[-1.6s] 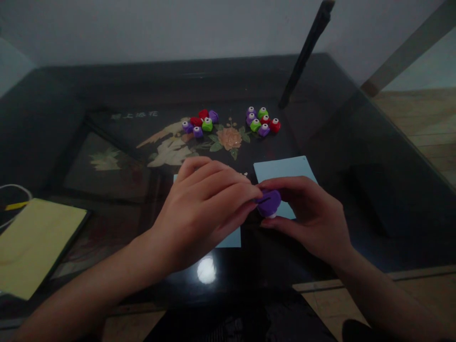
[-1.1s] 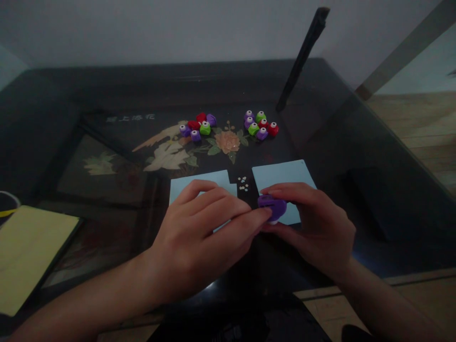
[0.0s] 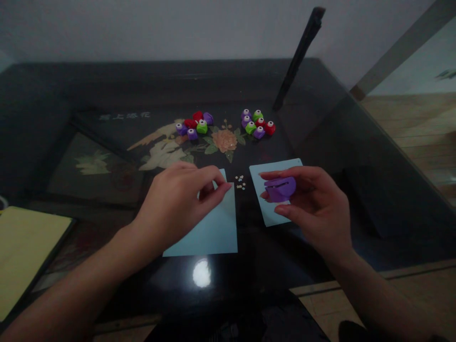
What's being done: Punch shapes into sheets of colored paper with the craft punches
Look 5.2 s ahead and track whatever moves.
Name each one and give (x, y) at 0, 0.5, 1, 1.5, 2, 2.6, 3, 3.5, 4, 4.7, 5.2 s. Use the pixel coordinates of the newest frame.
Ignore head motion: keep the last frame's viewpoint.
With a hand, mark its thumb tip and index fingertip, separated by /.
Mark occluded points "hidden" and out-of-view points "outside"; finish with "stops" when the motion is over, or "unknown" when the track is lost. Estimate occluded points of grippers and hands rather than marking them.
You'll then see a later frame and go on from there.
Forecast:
purple craft punch: (280, 189) (279, 180) (281, 178) (270, 185) (259, 201) (257, 203) (257, 205) stops
light blue paper sheet: (208, 223) (202, 214) (205, 219) (212, 229) (215, 243) (215, 240) (215, 242) (218, 246) stops
left hand: (224, 186)/(222, 186) (216, 199)/(214, 178) (216, 193)/(214, 190) (218, 193)/(220, 198) (228, 201)/(226, 212) (230, 205)/(228, 209) (230, 206)/(228, 212) (233, 210)/(231, 216) stops
right hand: (269, 208)/(281, 176) (286, 179)/(270, 170) (291, 161)/(260, 176) (275, 182)/(262, 179) (253, 204)/(251, 198) (251, 210)/(250, 199) (249, 215)/(249, 204) (247, 214)/(246, 208) stops

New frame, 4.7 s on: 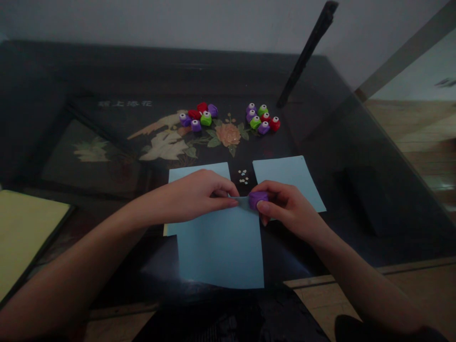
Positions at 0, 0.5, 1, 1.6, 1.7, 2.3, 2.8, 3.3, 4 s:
purple craft punch: (259, 200) (259, 200) (259, 199) (259, 199) (260, 198) (253, 191) (253, 184) (270, 176) (267, 178)
light blue paper sheet: (220, 239) (221, 239) (222, 239) (222, 238) (223, 240) (217, 231) (215, 223) (216, 220) (214, 219)
left hand: (238, 203)/(235, 211) (238, 203)/(236, 210) (239, 203)/(235, 209) (238, 202)/(235, 209) (239, 202)/(236, 209) (235, 193)/(235, 199) (231, 187)/(230, 193) (229, 184)/(229, 185) (227, 184)/(228, 184)
right hand: (251, 206)/(251, 202) (250, 205)/(252, 201) (250, 202)/(252, 200) (249, 200)/(253, 199) (250, 199)/(253, 199) (246, 192)/(248, 193) (251, 180)/(246, 181) (276, 166)/(260, 175) (276, 166)/(257, 175)

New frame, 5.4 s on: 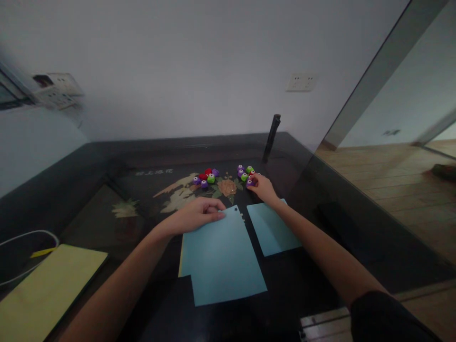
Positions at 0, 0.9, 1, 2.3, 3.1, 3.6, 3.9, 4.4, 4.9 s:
light blue paper sheet: (221, 255) (284, 223) (285, 222) (265, 231) stops
purple craft punch: (204, 184) (204, 184) (204, 184) (204, 184) (204, 184) (211, 182) (215, 181) (256, 206) (253, 206)
light blue paper sheet: (186, 256) (186, 256) (186, 256) (186, 256) (186, 256) (207, 241) (212, 235) (237, 263) (225, 252)
left hand: (226, 215)/(223, 219) (279, 197)/(278, 195) (269, 196)/(272, 192) (206, 213)/(207, 207) (194, 230)/(195, 218) (190, 224)/(193, 219) (193, 220)/(193, 219) (213, 231)/(212, 235) (204, 225)/(203, 227)
right hand: (249, 187)/(249, 181) (298, 225)/(298, 211) (298, 226)/(297, 211) (298, 221)/(297, 216) (256, 201)/(253, 202) (197, 186)/(204, 183) (211, 183)/(216, 181) (250, 207)/(253, 202) (250, 212)/(248, 202)

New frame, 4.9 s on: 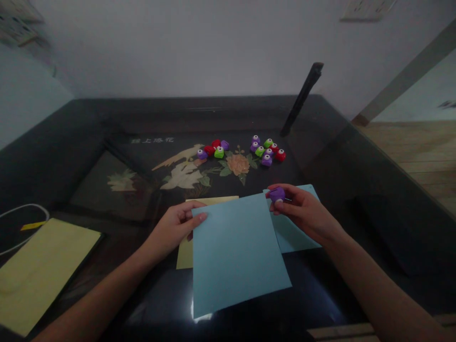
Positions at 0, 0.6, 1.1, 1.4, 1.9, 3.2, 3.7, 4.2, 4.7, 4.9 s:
purple craft punch: (276, 196) (272, 202) (272, 203) (273, 203) (272, 204) (265, 211) stops
right hand: (272, 205)/(269, 189) (274, 200)/(264, 200) (270, 203)/(265, 198) (269, 203)/(264, 199) (268, 206)/(265, 200) (261, 218)/(258, 205) (259, 219)/(257, 206) (256, 220)/(257, 210) stops

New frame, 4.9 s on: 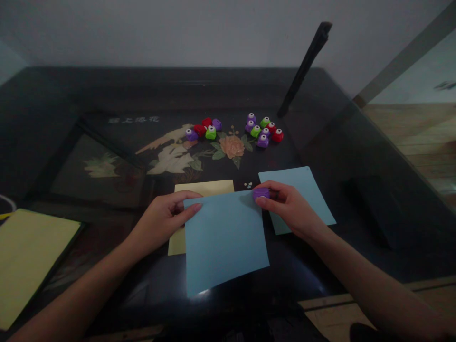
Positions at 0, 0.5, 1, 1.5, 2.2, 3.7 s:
left hand: (202, 205)/(203, 204) (202, 205)/(203, 204) (202, 206)/(203, 204) (202, 206)/(203, 204) (203, 206)/(202, 205) (205, 203)/(209, 187)
right hand: (252, 201)/(252, 194) (252, 200)/(252, 193) (252, 200)/(252, 192) (253, 199)/(254, 193) (252, 198)/(253, 192) (247, 211)/(254, 193)

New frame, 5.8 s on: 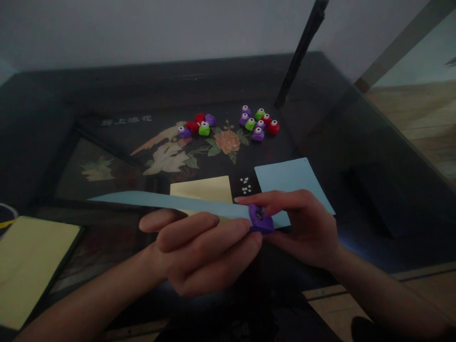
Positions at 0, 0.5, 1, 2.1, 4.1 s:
purple craft punch: (261, 219) (260, 221) (254, 217) (253, 224) (274, 314)
light blue paper sheet: (185, 203) (186, 197) (205, 200) (236, 252) (168, 250)
right hand: (258, 234)/(262, 218) (260, 233)/(262, 227) (262, 192)/(267, 183) (262, 230)/(250, 210) outside/(270, 330)

